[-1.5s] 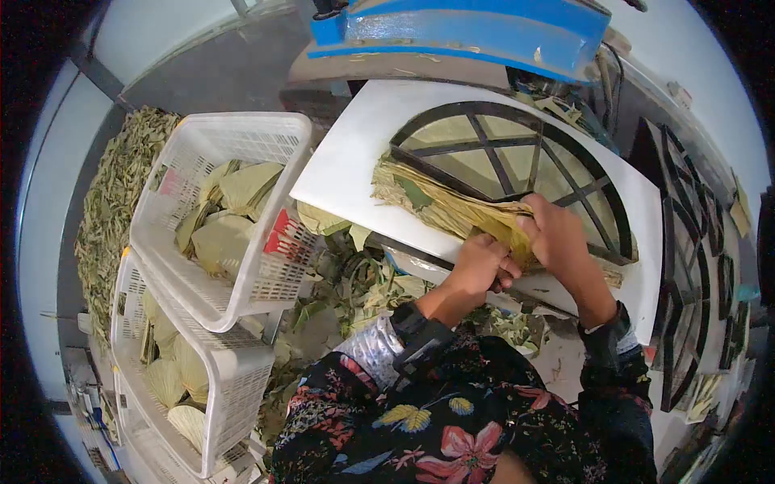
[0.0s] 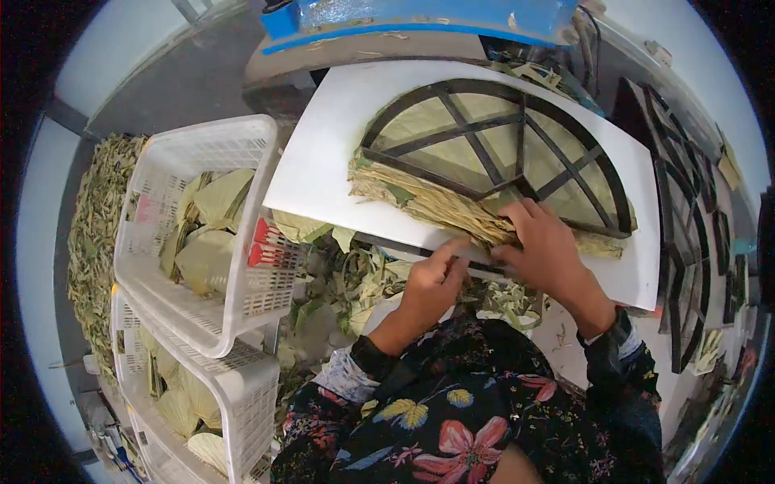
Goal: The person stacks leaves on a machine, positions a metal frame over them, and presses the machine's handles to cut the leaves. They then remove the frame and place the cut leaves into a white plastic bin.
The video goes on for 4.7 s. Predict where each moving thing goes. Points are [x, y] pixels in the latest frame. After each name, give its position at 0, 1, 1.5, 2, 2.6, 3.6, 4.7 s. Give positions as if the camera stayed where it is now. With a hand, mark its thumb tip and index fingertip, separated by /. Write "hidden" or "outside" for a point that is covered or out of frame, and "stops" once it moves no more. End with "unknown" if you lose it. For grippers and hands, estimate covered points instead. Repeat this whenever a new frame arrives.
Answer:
stack of dried green leaves: [472, 184] [468, 183] [466, 176] [464, 174] [519, 188] [570, 201] [565, 197]
left hand: [464, 265]/[466, 242] [471, 246]/[477, 240] [479, 230]/[485, 238] [460, 250]/[462, 238] [493, 250]/[491, 234] [562, 229]/[586, 213] [572, 238]/[581, 216]
right hand: [502, 251]/[512, 217] [510, 229]/[514, 207] [505, 218]/[510, 199] [495, 220]/[500, 208] [513, 254]/[516, 232] [579, 278]/[591, 254] [584, 274]/[592, 255]

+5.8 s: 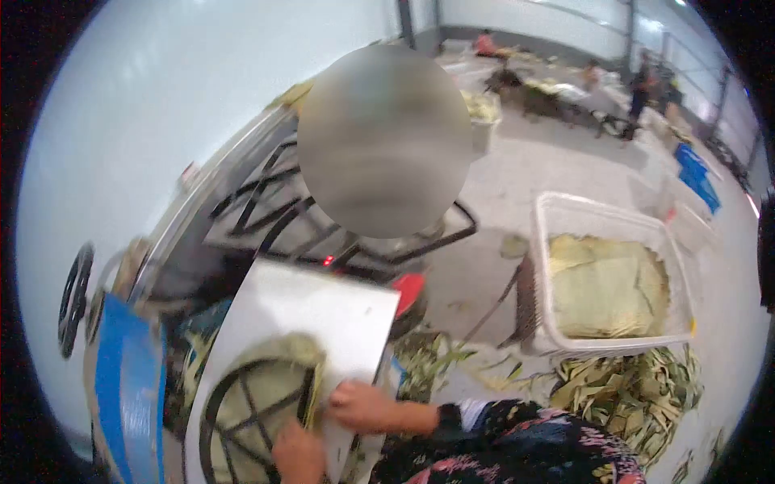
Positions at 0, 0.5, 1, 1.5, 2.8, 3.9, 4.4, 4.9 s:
black fan-shaped metal cutting frame: [254, 417] [255, 429] [254, 431] [253, 432] [243, 431] [253, 435] [244, 451] [244, 451]
stack of dried green leaves: [276, 411] [275, 423] [273, 419] [274, 419] [272, 413] [278, 427] [278, 451] [273, 449]
left hand: [317, 434]/[295, 422] [310, 433]/[301, 424] [300, 424]/[292, 417] [300, 425]/[294, 423] [282, 430]/[271, 421] [306, 430]/[296, 427] [333, 480]/[307, 469] outside
right hand: [344, 421]/[331, 411] [338, 415]/[333, 410] [341, 417]/[327, 411] [340, 412]/[319, 401] [336, 403]/[320, 392] [332, 388]/[320, 370] [304, 443]/[282, 440] outside

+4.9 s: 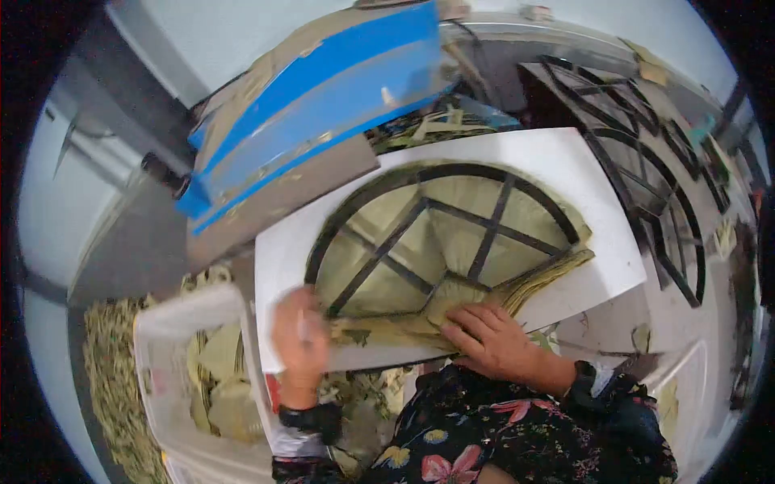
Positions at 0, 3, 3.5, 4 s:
stack of dried green leaves: [442, 257] [508, 229] stops

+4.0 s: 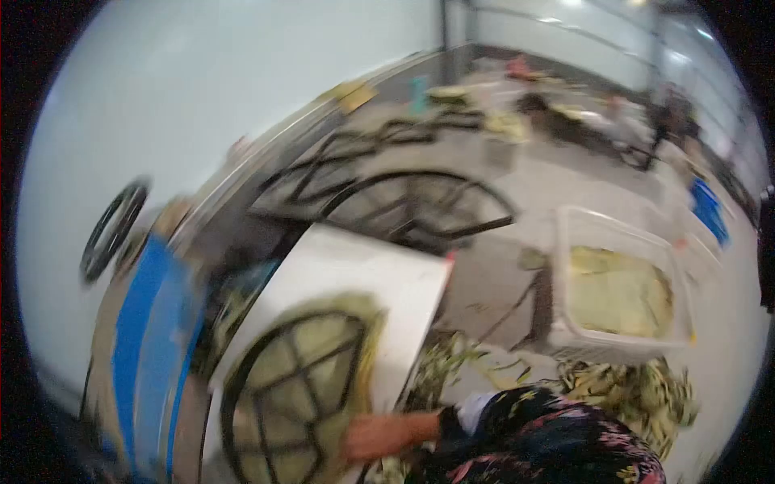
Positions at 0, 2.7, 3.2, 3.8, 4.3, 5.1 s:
blue press swing head with handles: [145, 363] [221, 367] [232, 384] [244, 366] [264, 343] [261, 348]

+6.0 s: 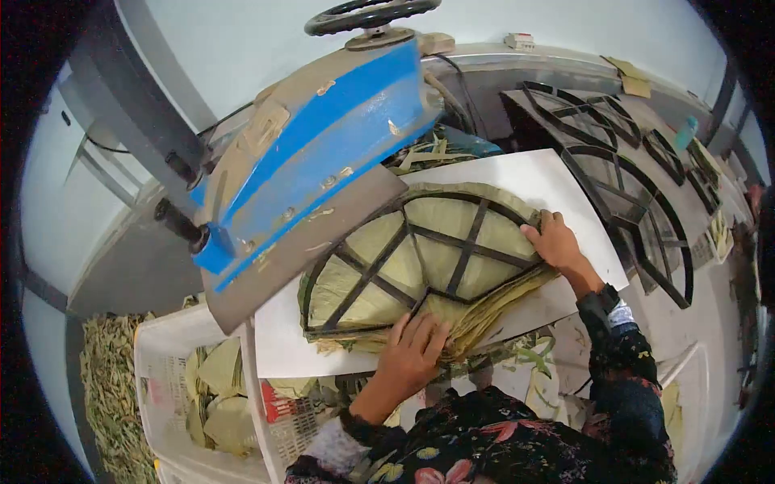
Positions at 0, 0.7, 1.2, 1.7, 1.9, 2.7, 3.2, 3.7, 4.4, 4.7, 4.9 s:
black fan-shaped metal cutting frame: [418, 257] [418, 257] [426, 254] [438, 280] [435, 292] [650, 204] [622, 196] [619, 190] hidden hidden hidden
stack of dried green leaves: [430, 272] [380, 268] [388, 252] [394, 274] [385, 289] [423, 288] [428, 276] [378, 283] [319, 359] stops
fan-shaped stack of leaves: hidden [475, 246] [480, 259] [482, 291] [485, 303] [496, 279] [502, 271] [500, 290] [482, 269] [334, 297] [351, 323]
bunch of leaf trimmings: [490, 312] [348, 365] hidden hidden hidden hidden hidden hidden hidden hidden hidden
left hand: [432, 357]/[443, 325] [381, 467]/[371, 451] [392, 322]/[393, 285] [384, 300]/[407, 285] [385, 306]/[404, 299] [498, 341]/[499, 310] [500, 330]/[504, 307] [358, 341]/[351, 325] [351, 385]/[324, 372] [365, 392]/[364, 376] [363, 399]/[367, 384]
right hand: [524, 228]/[545, 221] [458, 414]/[443, 406] [461, 252]/[459, 235] [465, 272]/[461, 264] [468, 289]/[470, 279] [694, 218]/[697, 223] [688, 236]/[689, 236] [658, 169]/[658, 159] [534, 276]/[525, 269] [405, 332]/[373, 334] [409, 334]/[374, 332]

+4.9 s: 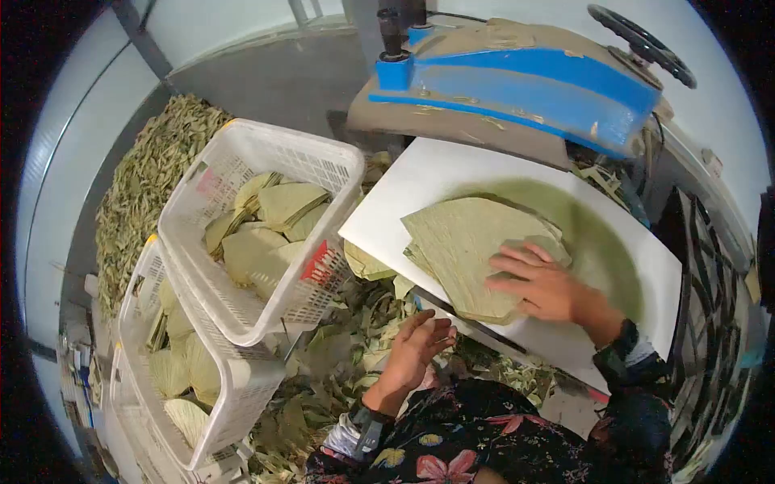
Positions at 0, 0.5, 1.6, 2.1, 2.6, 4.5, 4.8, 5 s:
stack of dried green leaves: [466, 260] [435, 296] [154, 368] [203, 363] hidden hidden hidden hidden
fan-shaped stack of leaves: [487, 252] [455, 270] [184, 357] [213, 361] hidden hidden hidden hidden
left hand: [428, 322]/[436, 312] [424, 316]/[442, 302] [182, 388]/[185, 374] [201, 392]/[200, 381] [244, 360]/[231, 329] unknown
right hand: [520, 300]/[498, 275] [485, 243]/[487, 215] [196, 341]/[197, 320] [267, 355]/[269, 346] [376, 441]/[384, 428] unknown

